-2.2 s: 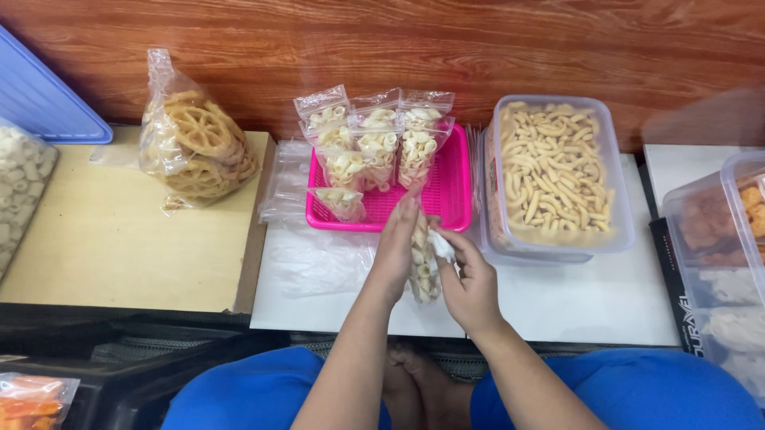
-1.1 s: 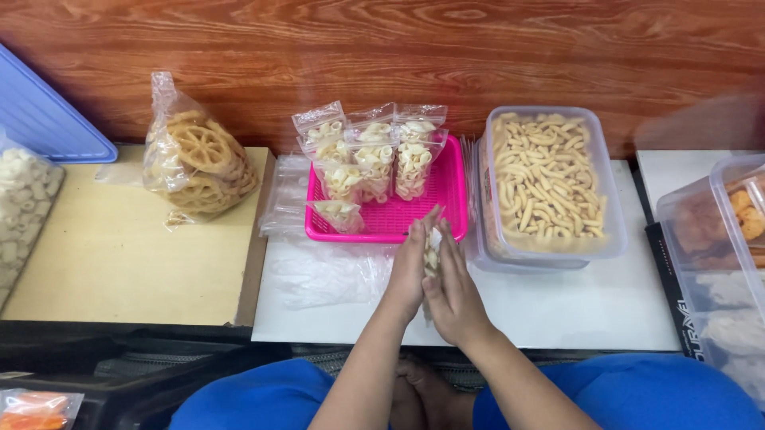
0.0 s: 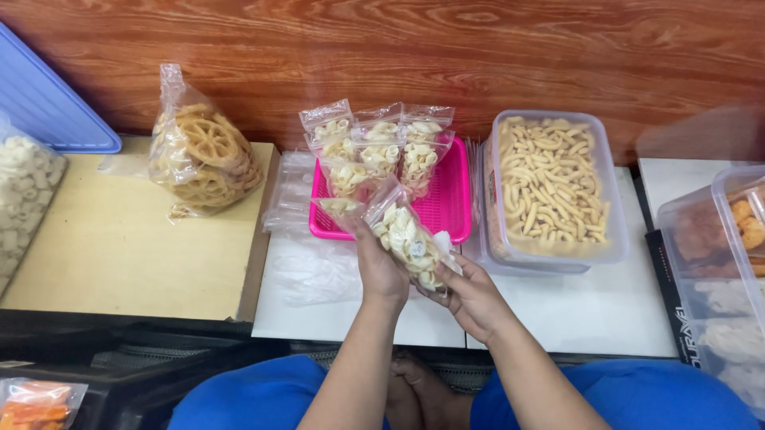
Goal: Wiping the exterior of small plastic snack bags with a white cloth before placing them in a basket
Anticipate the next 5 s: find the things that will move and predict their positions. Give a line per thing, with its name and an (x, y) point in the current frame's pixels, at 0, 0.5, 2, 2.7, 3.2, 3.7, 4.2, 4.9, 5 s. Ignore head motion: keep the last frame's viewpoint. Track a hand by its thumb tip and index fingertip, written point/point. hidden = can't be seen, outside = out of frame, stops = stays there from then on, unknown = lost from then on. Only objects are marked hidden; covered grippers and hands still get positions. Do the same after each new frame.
white cloth: (445, 248) (448, 273) (444, 242) (441, 235) (440, 230) (418, 236) (448, 240) (462, 246) (458, 248)
small zip bag of white snacks: (406, 239) (421, 240) (427, 247) (438, 261) (433, 291) (423, 306) (423, 296) (422, 283) (420, 277)
left hand: (344, 212)/(381, 189) (391, 222)/(411, 185) (404, 211)/(426, 193) (433, 223)/(451, 204) (442, 220)/(458, 242) (444, 214)/(456, 233) (437, 235)/(442, 268) (436, 229)/(431, 252) (430, 224)/(427, 248)
right hand: (436, 263)/(430, 252) (434, 258)/(431, 267) (449, 260)/(445, 234) (437, 269)/(438, 232) (438, 276)/(441, 229) (434, 268)/(424, 234) (456, 248)/(449, 235) stops

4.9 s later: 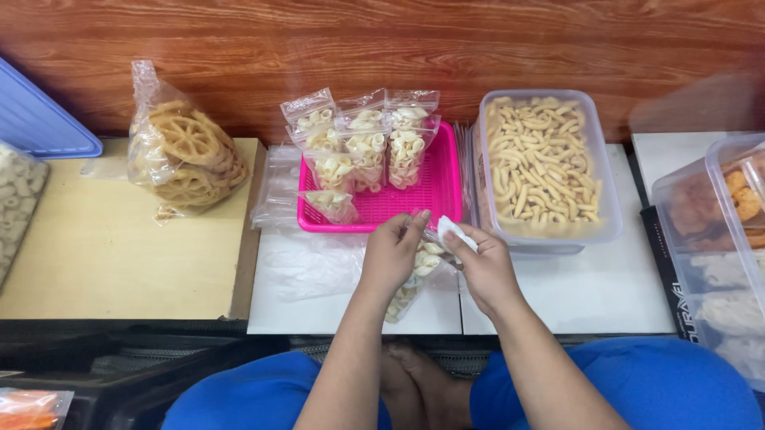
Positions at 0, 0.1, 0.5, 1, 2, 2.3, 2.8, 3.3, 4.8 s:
small zip bag of white snacks: (414, 272) (412, 267) (414, 264) (422, 265) (405, 196) (378, 190) (369, 183) (368, 184) (375, 186)
small zip bag of white snacks: (331, 171) (331, 171) (331, 171) (331, 171) (331, 171) (331, 171) (341, 170) (326, 163) (413, 252)
left hand: (425, 217)/(423, 241) (419, 212)/(418, 236) (406, 207)/(412, 233) (402, 215)/(423, 229) (305, 215)/(292, 188) (305, 172)/(296, 142) (317, 157)/(326, 153) (309, 148)/(311, 143) (427, 221)/(426, 221)
right hand: (445, 234)/(443, 225) (442, 236)/(439, 223) (460, 233)/(455, 206) (435, 251)/(428, 238) (450, 190)/(443, 188) (404, 177)/(397, 174) (403, 160)/(390, 163) (400, 165)/(397, 165) (425, 245)/(429, 220)

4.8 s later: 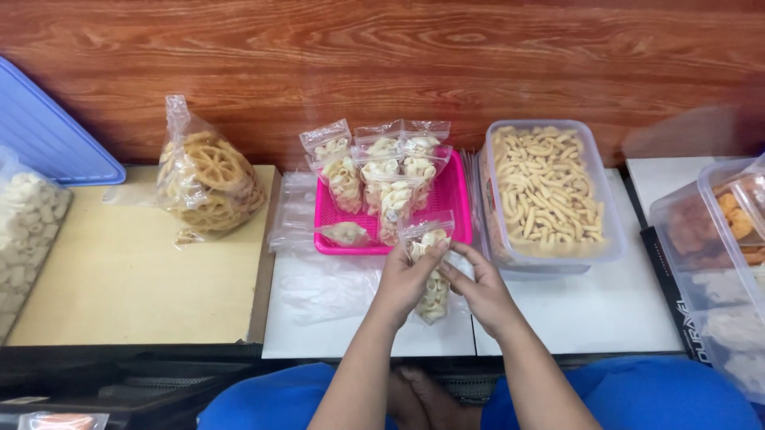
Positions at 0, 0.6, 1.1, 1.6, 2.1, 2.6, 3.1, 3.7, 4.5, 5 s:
white cloth: hidden (465, 253) (445, 239) (454, 238) (451, 242) (434, 236) (438, 238) (418, 254) (412, 254) (442, 242)
small zip bag of white snacks: (429, 270) (439, 253) (431, 258) (436, 257) (436, 259) (428, 257) (429, 268) (416, 276) (417, 268) (426, 264)
left hand: (444, 240)/(442, 240) (464, 267)/(460, 231) (448, 272)/(443, 247) (452, 274)/(440, 253) (450, 271)/(444, 258) (434, 267)/(436, 260) (449, 287)/(451, 249) (402, 217)/(419, 197) (395, 210)/(400, 194) (412, 198)/(419, 206)
right hand: (441, 263)/(442, 239) (459, 254)/(458, 233) (436, 259)/(436, 236) (451, 254)/(450, 237) (443, 262)/(455, 235) (424, 279)/(432, 239) (440, 265)/(438, 237) (423, 276)/(417, 259) (397, 302)/(409, 240) (419, 288)/(445, 229)

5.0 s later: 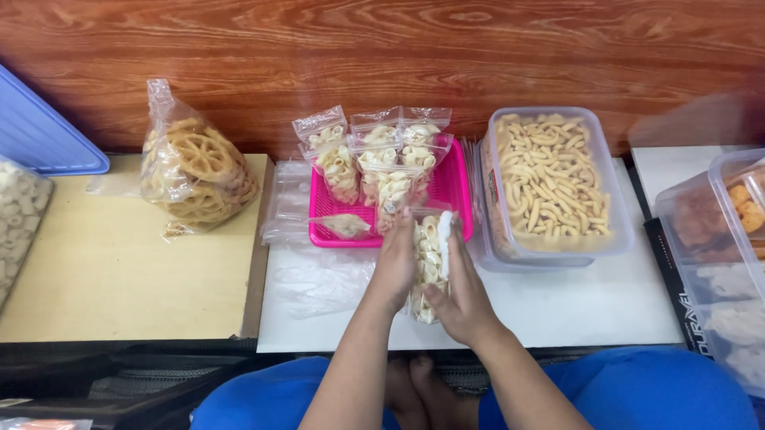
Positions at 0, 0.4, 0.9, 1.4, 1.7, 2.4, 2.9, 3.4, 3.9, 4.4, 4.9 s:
white cloth: (445, 239) (412, 248) (415, 247) (422, 245) (426, 244) (436, 241) (441, 240) (443, 232) (442, 229) (409, 249) (459, 232)
small zip bag of white snacks: (428, 263) (420, 251) (392, 235) (427, 232) (418, 227) (414, 218) (436, 243) (432, 270) (428, 280) (407, 231) (445, 236)
left hand: (414, 193)/(420, 200) (391, 206)/(408, 208) (349, 200)/(368, 181) (454, 220)/(436, 204) (449, 217)/(429, 207) (408, 197)/(395, 199) (419, 210)/(414, 208) (437, 216)/(447, 221) (437, 224)/(447, 226) (399, 182)/(401, 183) (452, 218)/(441, 204)
right hand: (421, 288)/(447, 225) (392, 300)/(418, 238) (387, 310)/(419, 239) (483, 258)/(469, 239) (463, 249)/(456, 238) (438, 266)/(438, 238) (447, 262)/(444, 228) (446, 254)/(446, 222) (441, 251)/(442, 221) (415, 273)/(414, 239) (439, 266)/(450, 225)

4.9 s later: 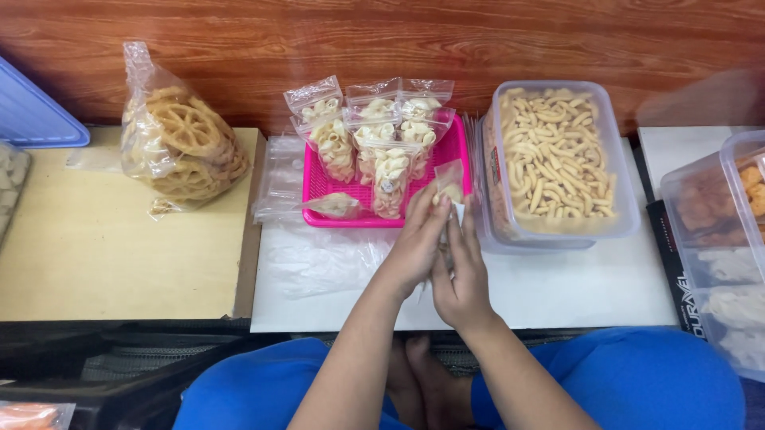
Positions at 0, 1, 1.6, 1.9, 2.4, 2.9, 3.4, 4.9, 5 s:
white cloth: (458, 214) (454, 217) (458, 238) (457, 235) (467, 238) (476, 241) (472, 234) (444, 221) (436, 223)
small zip bag of white snacks: (443, 217) (432, 223) (440, 213) (432, 203) (424, 213) (456, 232) (437, 230) (425, 254) (425, 250)
left hand: (451, 198)/(440, 184) (424, 187)/(429, 181) (433, 190)/(437, 188) (448, 205)/(384, 168) (454, 203)/(414, 159) (479, 271)/(474, 188) (462, 265)/(450, 191) (433, 194)/(431, 193) (432, 175)/(432, 187)
right hand: (437, 248)/(449, 206) (414, 268)/(452, 211) (427, 248)/(443, 209) (434, 256)/(454, 213) (445, 243)/(438, 220) (480, 211)/(455, 201) (464, 222)/(459, 223) (439, 242)/(440, 218) (435, 242)/(437, 218)

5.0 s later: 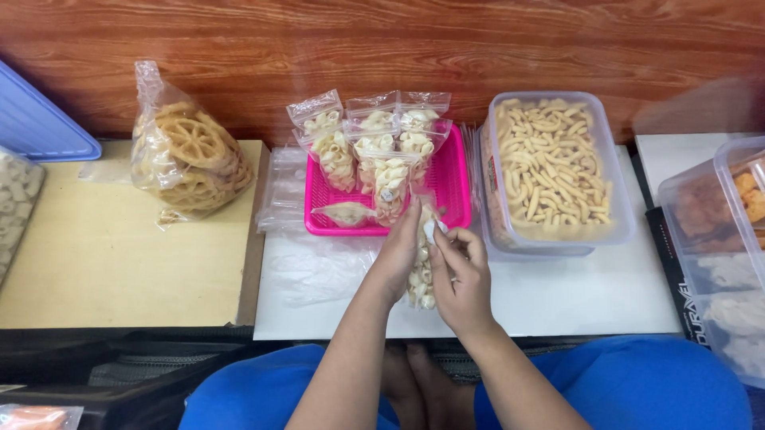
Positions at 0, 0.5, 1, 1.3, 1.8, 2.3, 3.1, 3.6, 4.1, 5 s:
white cloth: (434, 231) (429, 221) (428, 210) (416, 253) (428, 259) (429, 259) (428, 246) (436, 225) (457, 212) (489, 227)
small zip bag of white snacks: (423, 257) (420, 258) (419, 248) (403, 223) (409, 233) (415, 240) (407, 230) (434, 252) (446, 261) (454, 233)
left hand: (427, 184)/(429, 195) (414, 189)/(420, 207) (397, 185)/(404, 182) (369, 181)/(419, 185) (369, 189)/(412, 188) (370, 198)/(427, 202) (363, 202)/(421, 199) (398, 196)/(455, 208) (459, 224)/(462, 206) (462, 260)/(454, 193)
right hand: (433, 249)/(434, 226) (424, 259)/(419, 222) (408, 274)/(415, 218) (391, 319)/(401, 259) (414, 306)/(412, 273) (418, 295)/(420, 271) (423, 285)/(418, 263) (428, 312)/(433, 229) (458, 257)/(454, 209) (479, 229)/(481, 219)

